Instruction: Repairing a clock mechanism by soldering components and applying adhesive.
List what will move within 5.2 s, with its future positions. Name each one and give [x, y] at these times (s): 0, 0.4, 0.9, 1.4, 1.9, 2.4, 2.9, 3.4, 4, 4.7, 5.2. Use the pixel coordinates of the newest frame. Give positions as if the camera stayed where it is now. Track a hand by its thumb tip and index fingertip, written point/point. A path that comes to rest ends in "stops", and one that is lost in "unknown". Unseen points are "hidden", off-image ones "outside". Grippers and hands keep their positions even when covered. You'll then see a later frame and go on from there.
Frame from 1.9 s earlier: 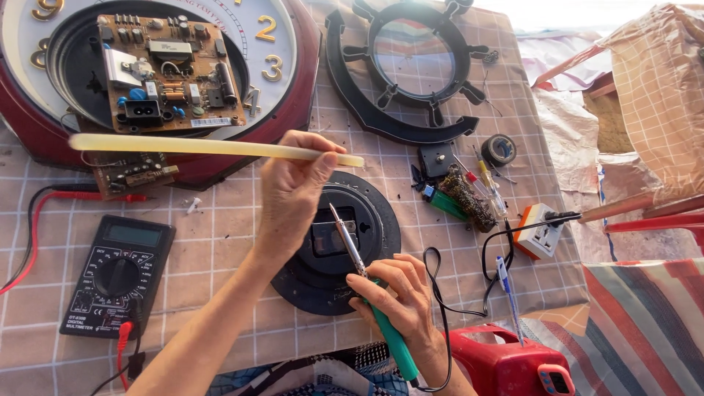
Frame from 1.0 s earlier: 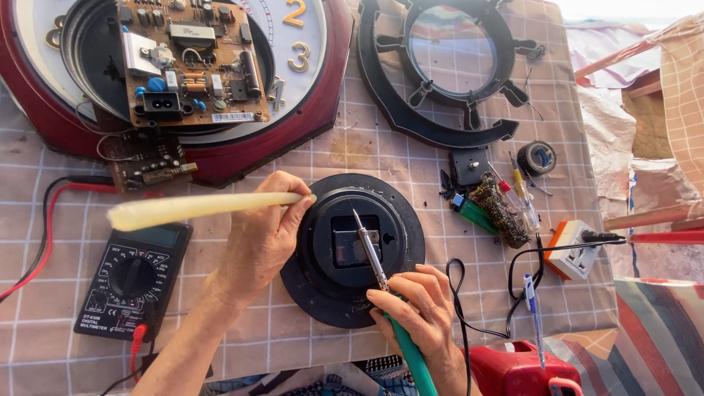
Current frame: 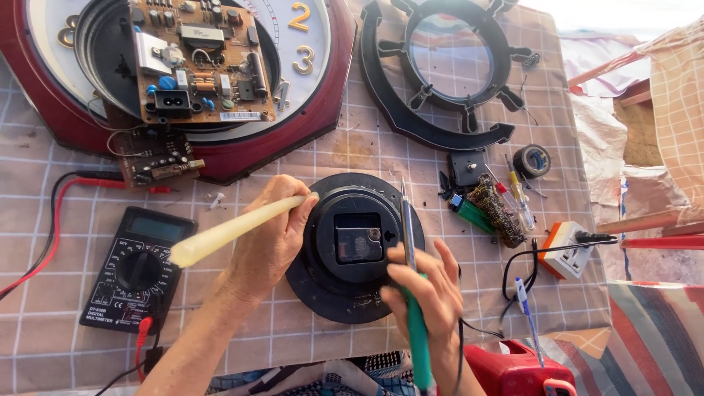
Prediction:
long yellowish glue stick: [242, 224] [251, 235] [236, 207] [238, 173] [217, 203] [207, 136] [186, 149] [163, 198] [300, 153] [353, 173] [150, 174]
green-handled soldering iron: [414, 295] [365, 261] [365, 260] [366, 261] [365, 258] [365, 259] [363, 259] [364, 258] [369, 256] [402, 263] [485, 276]
left hand: [313, 198]/[304, 202] [310, 198]/[303, 207] [316, 197]/[304, 204] [319, 194]/[302, 201] [313, 191]/[300, 204] [313, 185]/[290, 196] [284, 176]/[279, 198] [296, 181]/[293, 195] [301, 224]/[306, 220] [315, 232]/[317, 190] [243, 213]/[264, 189]
right hand: [384, 291]/[392, 274] [336, 261]/[347, 244] [338, 258]/[349, 244] [339, 258]/[349, 244] [337, 256]/[348, 244] [337, 255]/[348, 243] [333, 252]/[344, 240] [334, 251]/[345, 238] [336, 250]/[347, 238] [371, 254]/[381, 239] [472, 262]/[475, 244]

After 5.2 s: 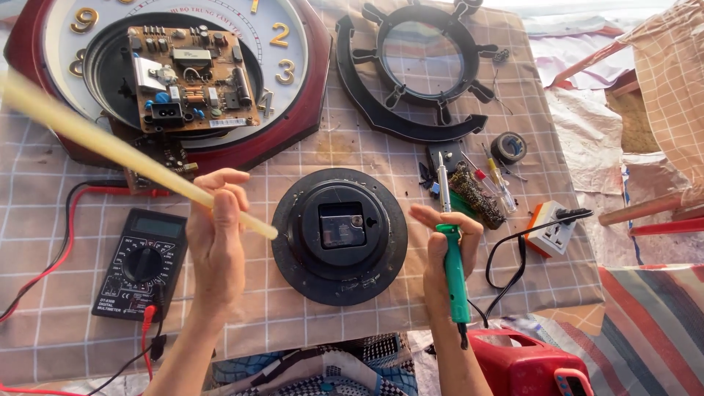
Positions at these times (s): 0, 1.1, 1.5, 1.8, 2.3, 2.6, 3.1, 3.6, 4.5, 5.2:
long yellowish glue stick: [143, 164] [181, 240] [184, 244] [165, 262] [163, 254] [163, 253] [161, 249] [159, 242] [171, 244] [162, 225]
green-handled soldering iron: [452, 244] [489, 217] [472, 224] [371, 240] [352, 238] [351, 238] [345, 241] stops
left hand: [223, 194]/[245, 177] [256, 219]/[253, 219] [264, 220]/[261, 219] [268, 221]/[263, 220] [263, 217]/[263, 212] [261, 214]/[262, 212] [262, 214]/[261, 215] [260, 212]/[261, 216] [270, 214]/[268, 218] [259, 207]/[261, 212]
right hand: [437, 231]/[443, 217] [516, 219]/[491, 187] [507, 223]/[457, 191] [340, 244]/[355, 226] [322, 237]/[335, 221] [314, 253]/[335, 222] [307, 265]/[329, 226] stops

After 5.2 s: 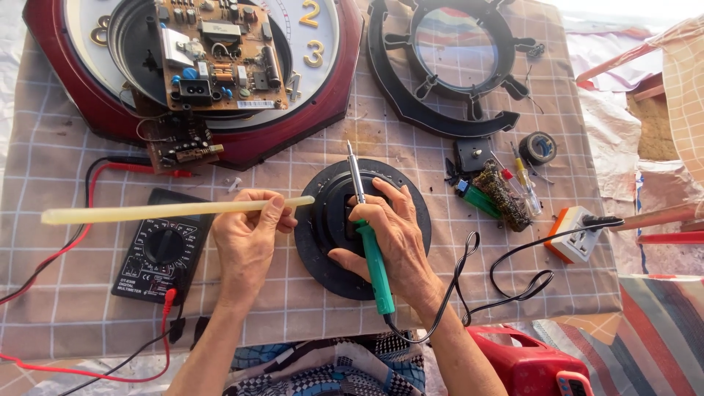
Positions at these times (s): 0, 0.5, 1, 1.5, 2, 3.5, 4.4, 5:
long yellowish glue stick: [181, 209] [186, 227] [187, 196] [188, 196] [187, 185] [456, 150] [448, 159] [448, 159]
green-handled soldering iron: [367, 234] [368, 234] [367, 236] [366, 236] [367, 233] [554, 267] [499, 259] [475, 211]
left hand: [282, 196]/[283, 202] [290, 202]/[288, 205] [283, 190]/[281, 208] [283, 185]/[282, 214] [286, 187]/[283, 209] [398, 132]/[401, 127] [415, 231]/[415, 186] [407, 230]/[414, 184]
right hand: [330, 257]/[353, 220] [331, 256]/[353, 221] [332, 255]/[352, 220] [330, 256]/[351, 221] [331, 254]/[351, 219] [569, 258]/[565, 246] [506, 253]/[507, 234] [513, 212]/[451, 202]

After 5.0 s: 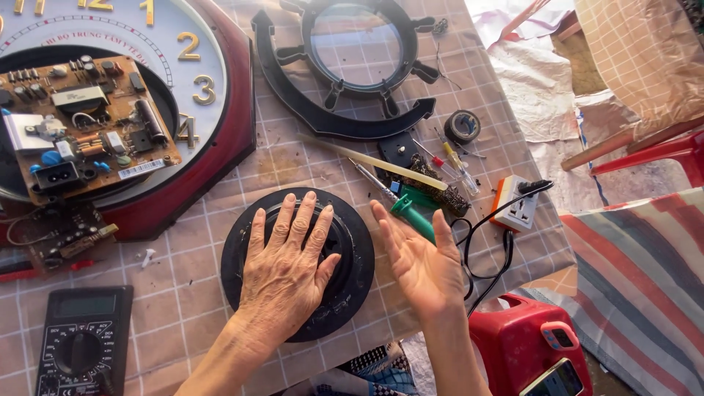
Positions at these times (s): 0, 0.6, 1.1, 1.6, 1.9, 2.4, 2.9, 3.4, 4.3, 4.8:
dirty dark cleaning sponge: [440, 189] [441, 185] [517, 198] [413, 327] [383, 378] [406, 259] [353, 200] [373, 247] [366, 288] [377, 218]
left hand: [338, 256]/[330, 208] [337, 252]/[329, 205] [335, 257]/[325, 208] [401, 342]/[402, 312] [389, 395]/outside [342, 264]/[326, 213] [336, 254]/[322, 206] [336, 257]/[322, 210] [335, 257]/[321, 209] [355, 297]/[331, 246]
right hand: [436, 211]/[382, 209] [441, 199]/[445, 176] [541, 206]/[535, 197] [432, 331]/[423, 324] outside/[373, 370] [394, 267]/[391, 247] [350, 201]/[342, 185] [365, 253]/[359, 236] [365, 295]/[358, 284] [364, 223]/[366, 204]

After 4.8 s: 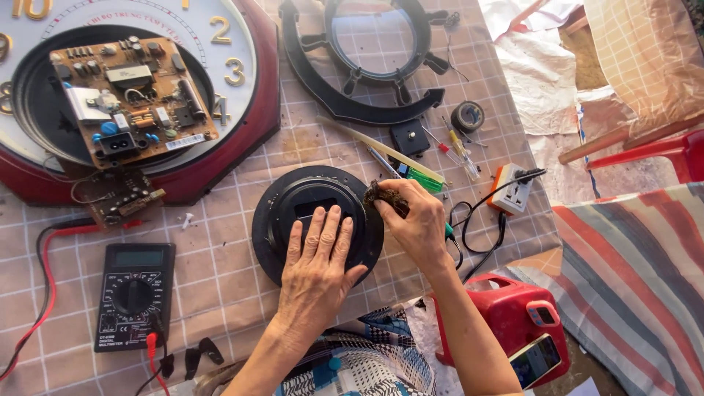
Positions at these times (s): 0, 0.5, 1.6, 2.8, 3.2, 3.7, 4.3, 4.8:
dirty dark cleaning sponge: [387, 198] [286, 177] [368, 269] [350, 316] [364, 330] [301, 294] [242, 228] [262, 221]
left hand: [368, 264]/[350, 219] [361, 268]/[345, 222] [331, 251]/[348, 219] [330, 245]/[344, 218] [353, 328]/[350, 283] [283, 305]/[299, 279] [241, 238]/[241, 228] [251, 241]/[265, 224]
right hand: [377, 201]/[380, 185] [280, 180]/[268, 174] [365, 276]/[364, 265] [348, 302]/[343, 292] [362, 304]/[368, 307] [331, 243]/[323, 236] [329, 245]/[327, 245] [330, 244]/[329, 244]

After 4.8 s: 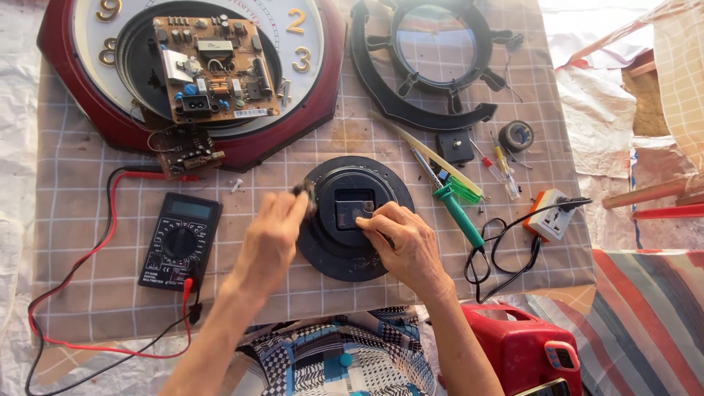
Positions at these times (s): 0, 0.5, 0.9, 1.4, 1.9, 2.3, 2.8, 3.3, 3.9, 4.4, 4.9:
dirty dark cleaning sponge: [304, 198] [323, 177] [325, 235] [336, 197] [324, 189] [351, 273] [409, 280] [455, 221] [325, 192] [391, 236] [347, 188]
left hand: [290, 214]/[306, 201] [310, 187]/[328, 174] [321, 263]/[329, 237] [318, 209]/[337, 196] [302, 205]/[323, 191] [331, 286]/[347, 263] [395, 285]/[400, 283] [377, 272]/[369, 221] [373, 270]/[365, 222] stops
right hand: [364, 230]/[362, 230] [364, 229]/[362, 229] [366, 227]/[362, 224] [365, 231]/[362, 229] [366, 232]/[363, 230] [367, 230]/[362, 225] [402, 295]/[396, 280] [444, 210]/[453, 199] [343, 185]/[324, 181] [406, 246]/[394, 240] [367, 184]/[345, 177]

